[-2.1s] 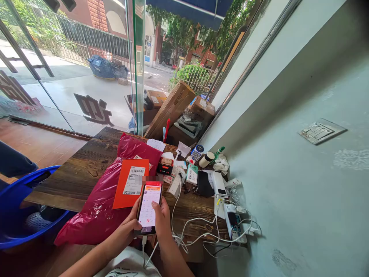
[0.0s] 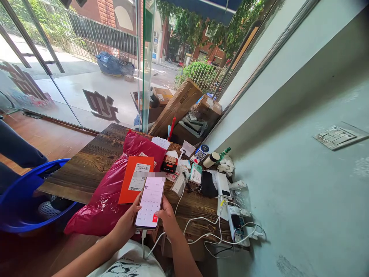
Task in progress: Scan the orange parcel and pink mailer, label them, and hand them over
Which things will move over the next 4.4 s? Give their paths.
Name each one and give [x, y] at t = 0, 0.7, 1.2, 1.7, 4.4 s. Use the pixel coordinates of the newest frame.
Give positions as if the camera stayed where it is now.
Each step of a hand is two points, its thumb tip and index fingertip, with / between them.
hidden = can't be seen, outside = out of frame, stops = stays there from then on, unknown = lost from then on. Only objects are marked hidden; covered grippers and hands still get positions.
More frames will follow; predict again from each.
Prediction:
smartphone: [150, 202] [147, 205] [138, 191] [138, 191] [153, 205]
left hand: [144, 204]/[143, 189] [144, 211]/[138, 197] [132, 197]/[128, 183] [132, 197]/[129, 183] [147, 206]/[143, 195]
right hand: [156, 213]/[151, 193] [156, 198]/[150, 197] [149, 186]/[143, 185] [149, 186]/[143, 185] [159, 199]/[155, 191]

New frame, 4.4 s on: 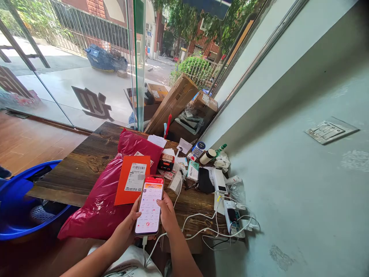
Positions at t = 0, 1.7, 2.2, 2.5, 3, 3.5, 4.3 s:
smartphone: [150, 205] [141, 197] [163, 202] [186, 208] stops
left hand: [143, 208]/[140, 195] [134, 201]/[133, 186] [163, 198]/[167, 197] [170, 176]/[170, 174] [169, 161]/[170, 157] [169, 161]/[169, 160] [170, 163]/[168, 163]
right hand: [156, 200]/[152, 192] [141, 178]/[143, 176] [173, 186]/[161, 190] [196, 194]/[188, 200] [172, 177]/[176, 170] [166, 168]/[171, 158] [168, 166]/[171, 160]

